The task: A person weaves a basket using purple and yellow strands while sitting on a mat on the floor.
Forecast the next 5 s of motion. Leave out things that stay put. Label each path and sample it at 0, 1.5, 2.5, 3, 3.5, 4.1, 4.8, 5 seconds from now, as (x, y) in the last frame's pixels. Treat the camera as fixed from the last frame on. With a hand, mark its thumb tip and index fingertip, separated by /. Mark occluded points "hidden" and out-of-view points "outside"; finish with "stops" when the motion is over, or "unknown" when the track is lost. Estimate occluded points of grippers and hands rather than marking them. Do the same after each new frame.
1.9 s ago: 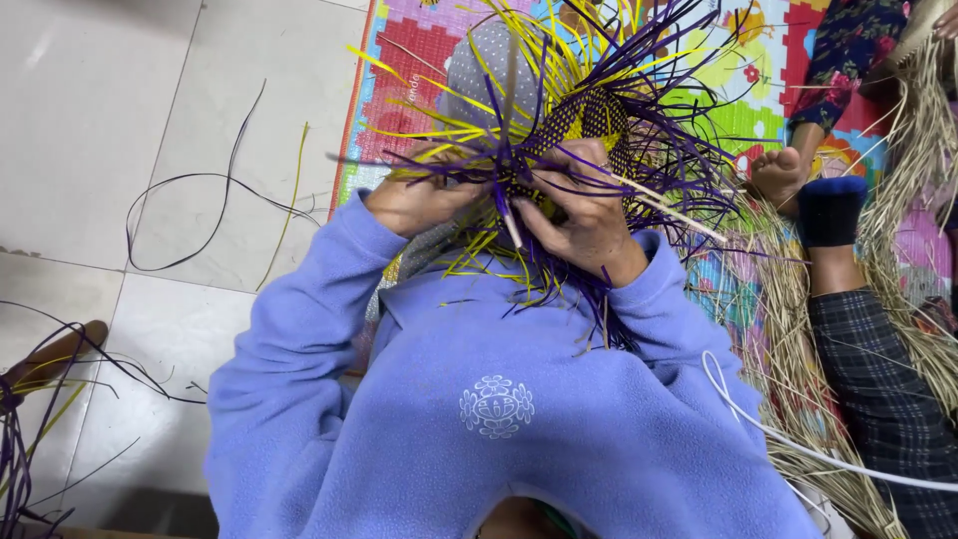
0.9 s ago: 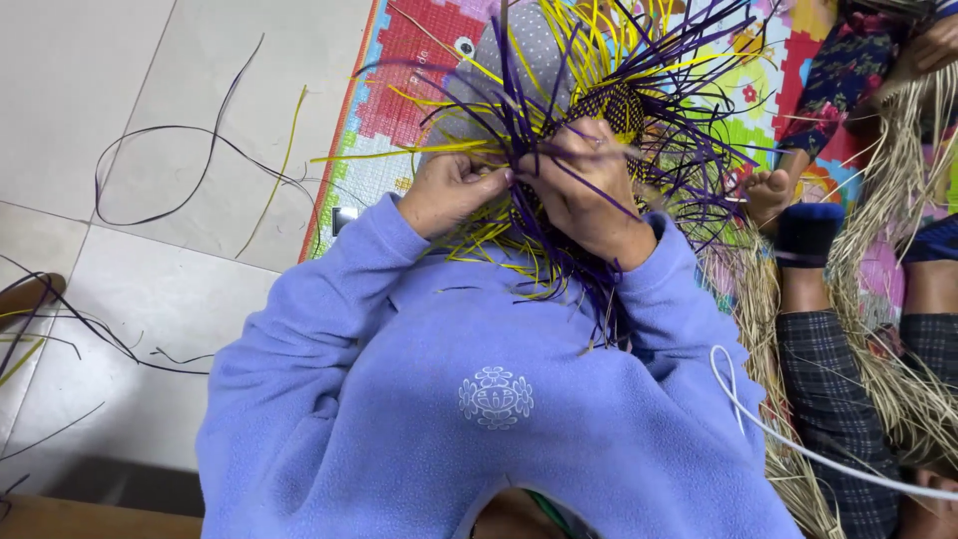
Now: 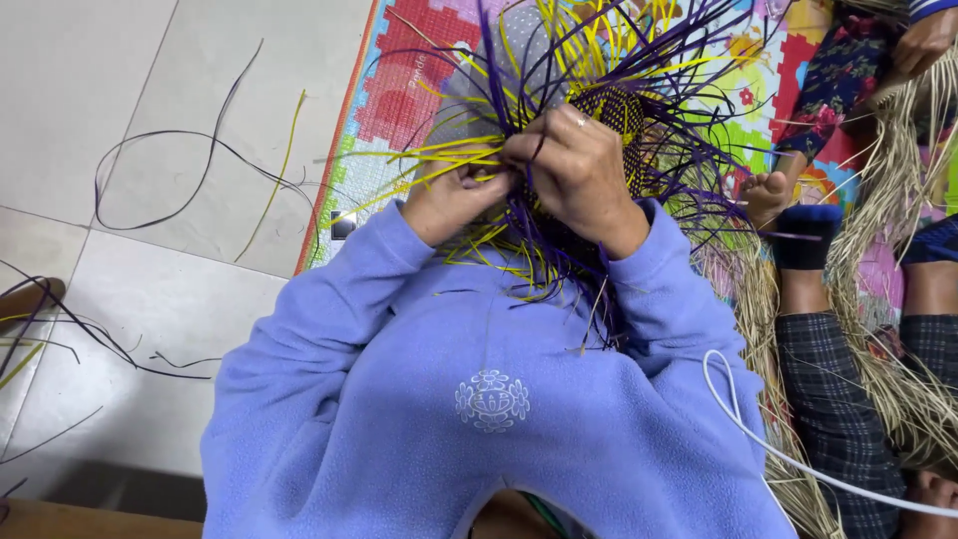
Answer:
purple and yellow woven basket: (584, 147) (591, 148) (591, 148) (595, 147) (600, 157) (596, 159) stops
left hand: (506, 180)/(489, 187) (519, 175)/(496, 177) (499, 169)/(491, 160) (510, 167)/(505, 165) (508, 160)/(508, 162) (501, 179)/(496, 172) (507, 174)/(519, 156) (495, 181)/(488, 181)
right hand: (522, 146)/(508, 149) (525, 142)/(505, 143) (537, 228)/(539, 238) (528, 189)/(525, 177) (504, 236)/(503, 228) (510, 240)/(486, 235) (520, 175)/(515, 173) (521, 168)/(517, 165)

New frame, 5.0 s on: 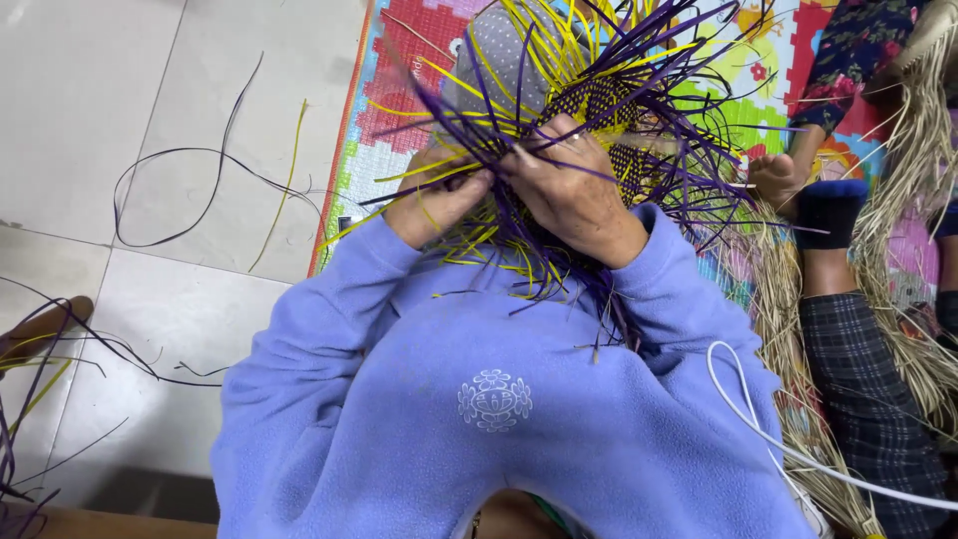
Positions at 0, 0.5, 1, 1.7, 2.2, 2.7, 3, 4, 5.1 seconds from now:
left hand: (486, 181)/(480, 181) (480, 176)/(489, 172) (482, 177)/(484, 160) (490, 172)/(484, 183) (492, 165)/(497, 161) (489, 162)/(467, 191) (483, 162)/(477, 188) (484, 164)/(491, 160) (500, 171)/(494, 158)
right hand: (508, 166)/(503, 164) (505, 180)/(508, 170) (501, 155)/(501, 147) (517, 156)/(504, 148) (527, 156)/(532, 155) (516, 153)/(507, 154) (548, 148)/(658, 60) (504, 188)/(508, 184) (506, 161)/(502, 155)

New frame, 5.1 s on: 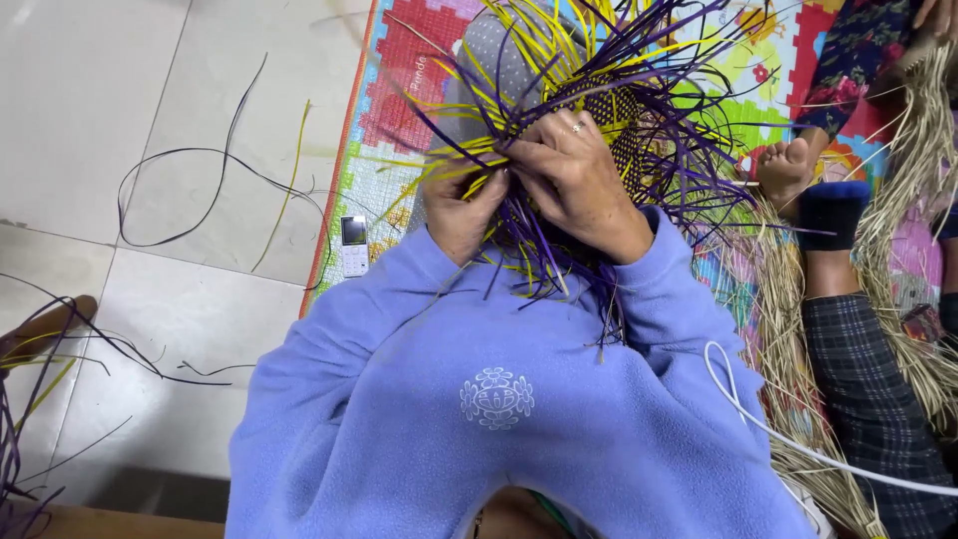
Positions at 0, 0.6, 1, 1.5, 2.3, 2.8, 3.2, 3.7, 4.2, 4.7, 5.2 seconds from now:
left hand: (506, 174)/(501, 161) (495, 172)/(490, 157) (479, 167)/(479, 150) (485, 172)/(488, 175) (488, 166)/(493, 152) (495, 162)/(491, 157) (491, 160)/(479, 183) (491, 164)/(499, 162) (501, 163)/(493, 171) (501, 166)/(490, 156) (496, 166)/(496, 154)
right hand: (512, 163)/(509, 158) (467, 237)/(444, 223) (518, 175)/(509, 159) (507, 151)/(506, 138) (504, 152)/(500, 142) (513, 160)/(503, 167) (503, 152)/(499, 144) (500, 160)/(512, 148) (523, 198)/(520, 201) (509, 161)/(503, 146) (474, 188)/(476, 181)

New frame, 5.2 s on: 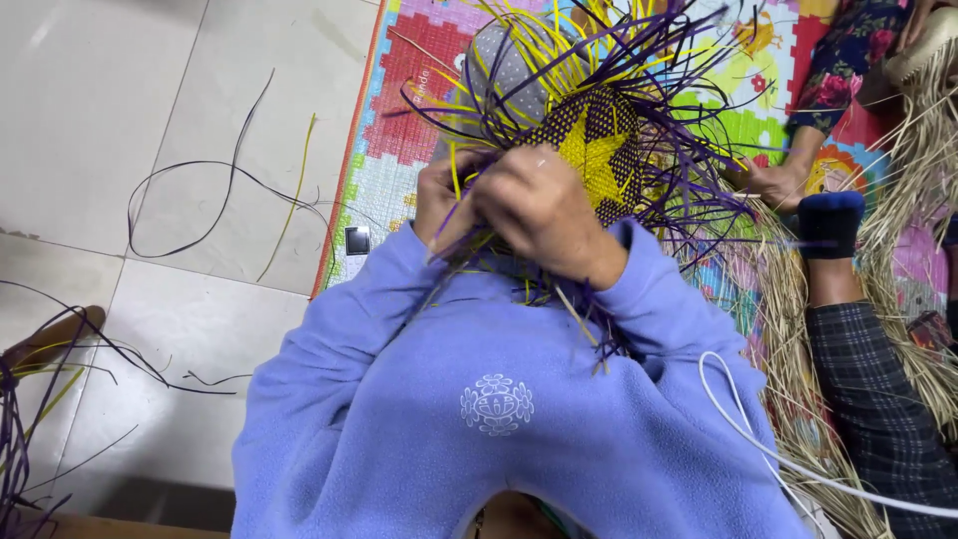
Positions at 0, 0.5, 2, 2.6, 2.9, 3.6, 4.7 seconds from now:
left hand: (496, 174)/(496, 162) (515, 168)/(499, 176) (486, 183)/(493, 173) (483, 163)/(491, 169) (491, 170)/(471, 188) (485, 160)/(486, 162) (501, 168)/(489, 155)
right hand: (474, 196)/(475, 189) (457, 291)/(453, 288) (498, 155)/(491, 156) (510, 175)/(504, 177) (489, 145)/(488, 142) (504, 183)/(508, 184) (511, 159)/(505, 147)

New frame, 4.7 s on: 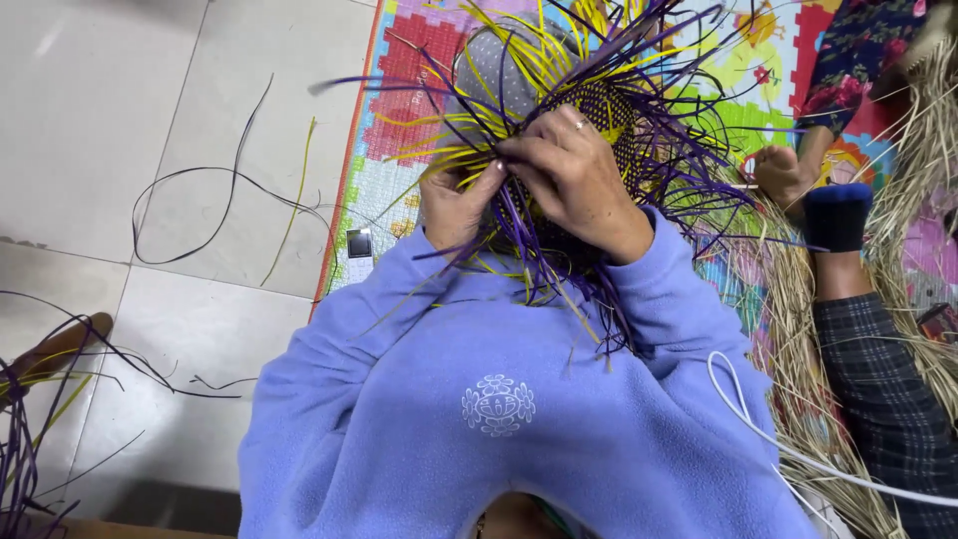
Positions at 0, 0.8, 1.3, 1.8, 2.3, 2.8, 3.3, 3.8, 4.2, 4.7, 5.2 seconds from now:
left hand: (502, 169)/(490, 156) (491, 174)/(492, 160) (488, 165)/(463, 162) (487, 173)/(481, 177) (486, 173)/(491, 179) (488, 176)/(490, 166) (498, 177)/(484, 188) (490, 159)/(492, 169) (492, 159)/(484, 155) (497, 165)/(494, 156) (483, 164)/(473, 159)
right hand: (511, 159)/(505, 148) (475, 228)/(452, 217) (522, 174)/(511, 167) (497, 157)/(494, 150) (509, 168)/(504, 174) (506, 162)/(500, 146) (498, 151)/(496, 149) (514, 169)/(516, 168) (514, 163)/(510, 154) (500, 159)/(500, 151) (470, 246)/(454, 231)

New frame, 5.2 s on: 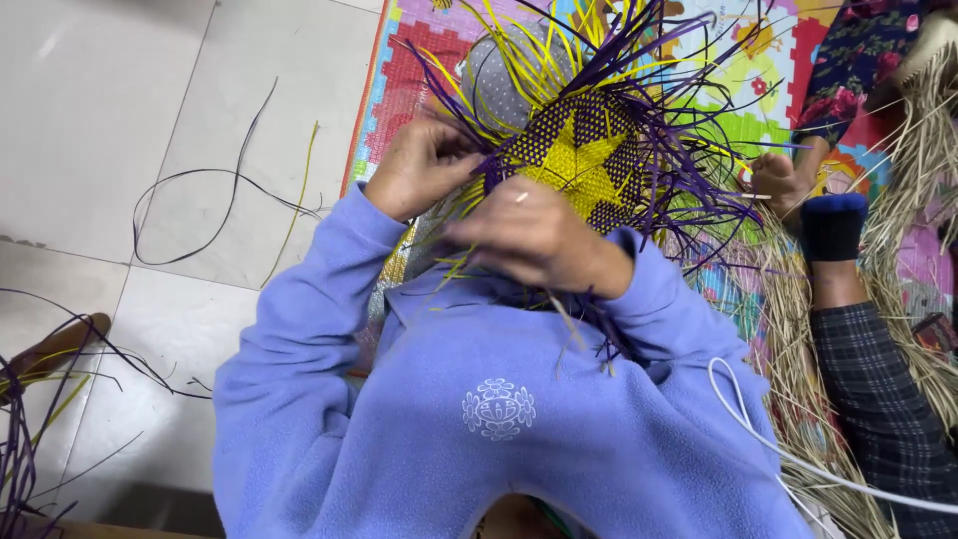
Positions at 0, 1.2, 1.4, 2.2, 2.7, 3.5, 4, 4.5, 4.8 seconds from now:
purple and yellow woven basket: (575, 165) (599, 164) (596, 161) (598, 163) (591, 160) stops
left hand: (481, 167)/(471, 162) (490, 183)/(493, 180) (486, 178)/(488, 181) (487, 175)/(489, 177) (482, 178)/(484, 180) (495, 168)/(496, 171) (507, 168)/(508, 162) (503, 166)/(498, 164) (508, 156)/(503, 149)
right hand: (468, 249)/(452, 235) (522, 167)/(532, 165) (532, 171)/(529, 179) (533, 164)/(528, 163) (519, 157)/(516, 149) (541, 181)/(524, 174) (521, 153)/(520, 145) (515, 190)/(510, 187) (511, 253)/(524, 246)

